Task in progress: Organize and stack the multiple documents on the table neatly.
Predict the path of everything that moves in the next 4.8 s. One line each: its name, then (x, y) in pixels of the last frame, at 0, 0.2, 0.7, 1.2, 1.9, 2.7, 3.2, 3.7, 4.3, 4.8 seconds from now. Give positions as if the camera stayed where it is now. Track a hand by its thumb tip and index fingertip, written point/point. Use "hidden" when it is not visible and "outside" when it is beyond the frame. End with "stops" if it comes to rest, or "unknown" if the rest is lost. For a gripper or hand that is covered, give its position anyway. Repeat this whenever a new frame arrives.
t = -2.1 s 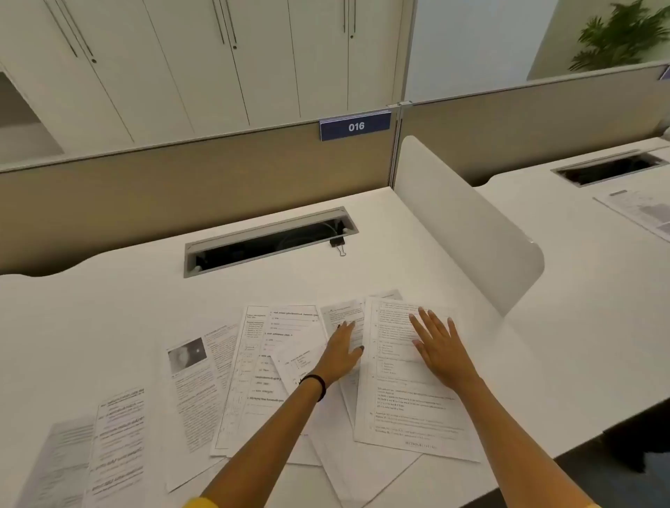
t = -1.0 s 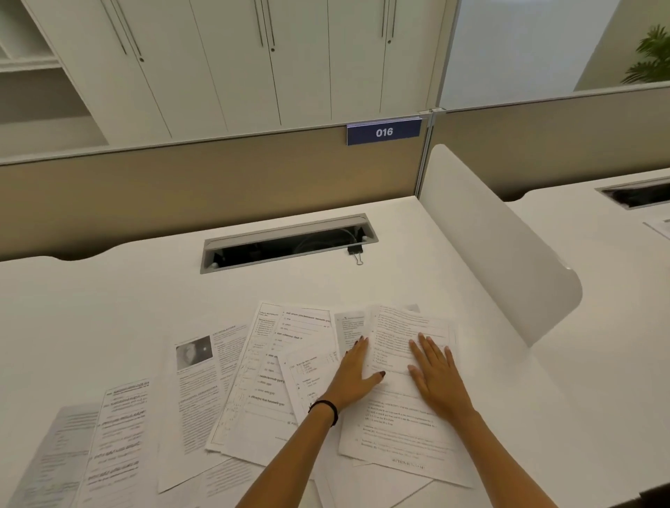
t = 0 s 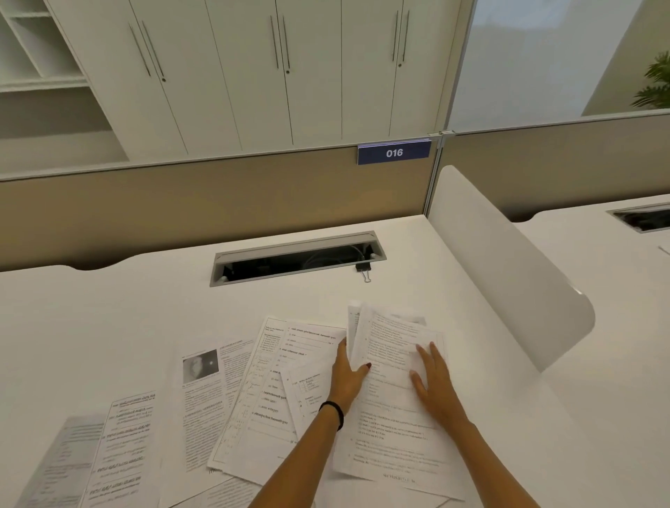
stack of printed documents: (398, 400) (397, 361) (400, 297) (401, 327) (390, 350) (383, 429) (374, 433) (350, 423) (333, 410) (351, 357)
mostly blank white sheet: (312, 398) (312, 398) (312, 398) (312, 398) (312, 398) (313, 438) (307, 420) (296, 376) hidden hidden
printed form with border: (267, 396) (267, 396) (267, 396) (267, 396) (267, 396) (267, 396) (252, 431) (244, 465) stops
left hand: (374, 363)/(350, 336) (381, 335)/(360, 306) (364, 275)/(358, 265) (367, 320)/(363, 303) (342, 357)/(348, 348) (284, 392)/(287, 383) (285, 397)/(275, 368) (300, 391)/(292, 367) (312, 391)/(292, 354) (318, 342)/(310, 319)
right hand: (408, 368)/(418, 346) (429, 340)/(452, 320) (447, 301)/(451, 288) (427, 339)/(431, 326) (427, 337)/(427, 340) (420, 406)/(440, 390) (409, 431)/(430, 408) (379, 422)/(402, 404) (364, 411)/(384, 382) (393, 362)/(402, 353)

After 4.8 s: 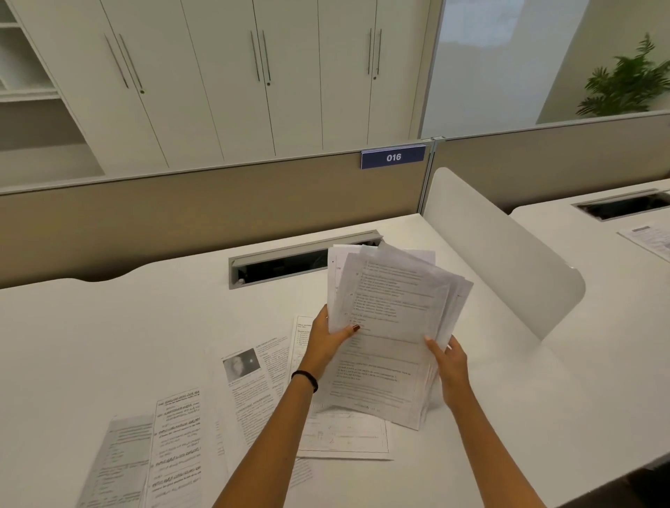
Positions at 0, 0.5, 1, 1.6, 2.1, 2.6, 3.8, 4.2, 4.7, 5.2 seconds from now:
stack of printed documents: (387, 335) (387, 288) (396, 319) (377, 320) (377, 322) (369, 385) (342, 403) (344, 408) stops
printed form with border: (343, 419) (343, 419) (343, 419) (343, 419) (343, 419) (305, 355) (304, 324) (310, 327) (312, 330) hidden
printed sheet with photo: (256, 398) (256, 398) (256, 398) (256, 398) (256, 398) (256, 398) (272, 363) (270, 372) (274, 383) hidden
sheet with bold headings: (178, 448) (178, 448) (178, 448) (178, 448) (178, 448) (178, 448) (178, 448) (178, 448) (202, 457) (223, 441)
left hand: (360, 323)/(347, 305) (350, 288)/(331, 271) (374, 322)/(368, 309) (349, 302)/(340, 294) (353, 329)/(346, 315) (330, 385)/(317, 374) (291, 367)/(267, 354) (273, 361)/(259, 364) (265, 380)/(246, 367) (312, 374)/(295, 356)
right hand: (425, 337)/(430, 329) (430, 299)/(433, 298) (408, 324)/(415, 312) (404, 317)/(408, 312) (400, 316)/(403, 315) (394, 357)/(399, 348) (365, 366)/(378, 343) (369, 375)/(380, 348) (384, 367)/(396, 351) (366, 361)/(381, 346)

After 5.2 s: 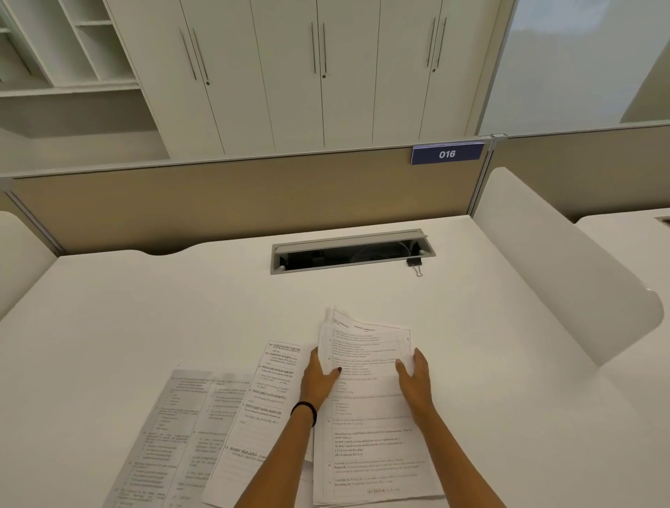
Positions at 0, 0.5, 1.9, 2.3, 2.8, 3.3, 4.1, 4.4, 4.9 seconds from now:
stack of printed documents: (371, 408) (364, 357) (355, 304) (355, 316) (353, 370) (359, 417) (294, 422) (289, 418) (266, 416)
left hand: (342, 366)/(327, 346) (335, 324)/(317, 307) (324, 318)/(328, 319) (315, 303)/(318, 303) (315, 326)/(305, 313) (247, 384)/(240, 372) (267, 385)/(252, 366) (259, 383)/(246, 364) (230, 388)/(229, 371)
right hand: (398, 361)/(415, 348) (401, 343)/(413, 332) (385, 315)/(384, 313) (383, 322)/(386, 312) (379, 340)/(382, 334) (392, 381)/(403, 366) (321, 392)/(342, 369) (336, 385)/(353, 365) (308, 404)/(326, 378)

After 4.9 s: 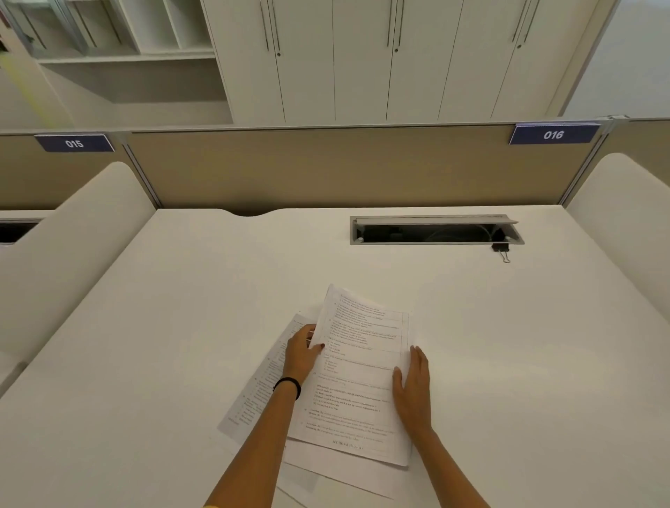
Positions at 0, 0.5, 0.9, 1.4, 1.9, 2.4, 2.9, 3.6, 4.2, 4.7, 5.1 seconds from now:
stack of printed documents: (356, 374) (352, 378) (340, 376) (350, 341) (399, 253) (406, 284) (402, 282) (398, 284) (395, 287) (387, 285) (363, 305)
grey printed sheet: (262, 388) (276, 387) (250, 409) hidden hidden hidden hidden hidden hidden hidden hidden
left hand: (324, 344)/(322, 328) (280, 345)/(275, 336) (300, 336)/(294, 335) (327, 318)/(321, 305) (360, 254)/(356, 247) (386, 261)/(381, 255) (390, 276)/(388, 271) (371, 206)/(364, 203) (387, 256)/(372, 254) (376, 278)/(364, 269) (325, 287)/(328, 287)
right hand: (398, 369)/(414, 348) (389, 373)/(403, 351) (371, 371)/(388, 348) (385, 342)/(406, 326) (432, 270)/(434, 265) (448, 272)/(449, 270) (444, 275)/(444, 272) (442, 277)/(446, 267) (440, 279)/(440, 277) (430, 294)/(428, 287) (406, 301)/(400, 297)

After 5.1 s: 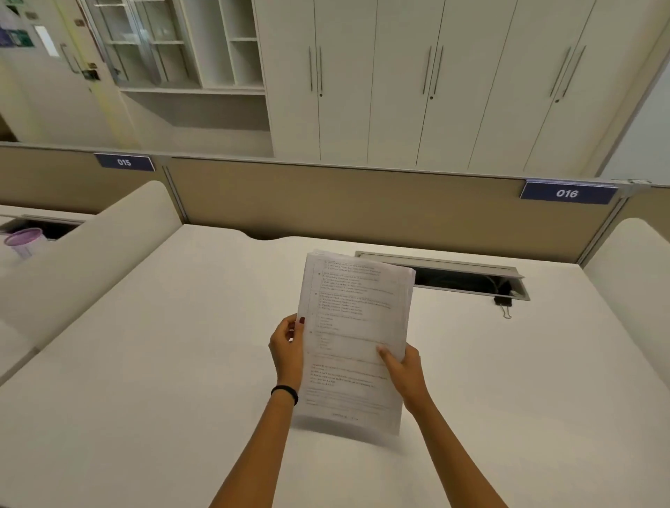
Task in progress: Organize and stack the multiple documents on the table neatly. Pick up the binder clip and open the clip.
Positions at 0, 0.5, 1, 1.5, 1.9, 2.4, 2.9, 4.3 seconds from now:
stack of printed documents: (352, 341) (286, 414) (282, 425) (267, 410) stops
black binder clip: (504, 303) (504, 303) (504, 303) (504, 303) (504, 303) (501, 300) (497, 322) (391, 332)
left hand: (303, 319)/(307, 319) (235, 386)/(231, 386) (238, 382)/(227, 368) (360, 358)/(363, 337) (395, 349)/(393, 328) (399, 327)/(398, 309) (397, 330)/(398, 313) (387, 329)/(392, 326)
right hand: (379, 344)/(375, 339) (318, 400)/(316, 393) (336, 391)/(343, 404) (435, 382)/(435, 366) (485, 357)/(494, 344) (493, 309)/(501, 294) (494, 320)/(496, 317) (417, 341)/(406, 338)

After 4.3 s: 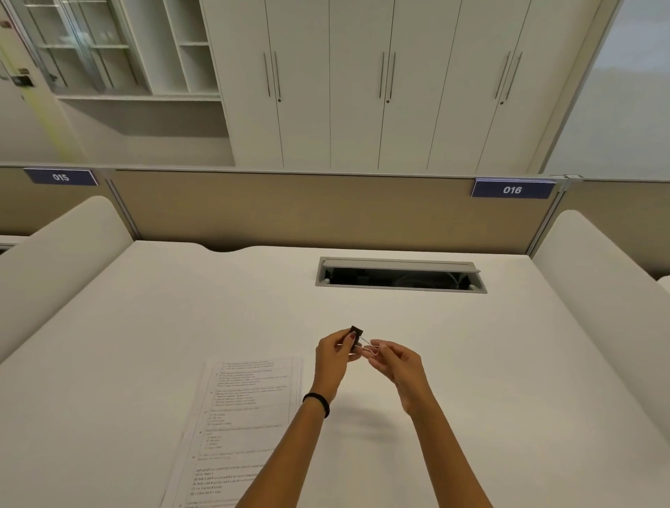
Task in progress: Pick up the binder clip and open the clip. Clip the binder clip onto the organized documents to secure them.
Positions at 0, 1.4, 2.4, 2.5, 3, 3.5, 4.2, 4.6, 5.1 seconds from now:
stack of printed documents: (239, 432) (239, 432) (239, 432) (239, 432) (239, 432) (239, 432) (239, 432) (251, 441) (249, 451)
black binder clip: (356, 337) (360, 319) (369, 325) (372, 322) (363, 320) (321, 319) (278, 329) (299, 347) (285, 356)
left hand: (351, 335)/(357, 331) (377, 321)/(355, 305) (347, 305)/(368, 319) (356, 307)/(373, 319) (352, 307)/(373, 313) (330, 309)/(343, 313) (272, 317)/(288, 315) (214, 374)/(196, 375) (220, 380)/(203, 376)
right hand: (380, 345)/(370, 342) (371, 323)/(368, 325) (378, 331)/(373, 326) (379, 329)/(374, 322) (370, 328)/(366, 320) (336, 323)/(329, 320) (284, 335)/(278, 337) (300, 356)/(303, 351) (285, 367)/(293, 357)

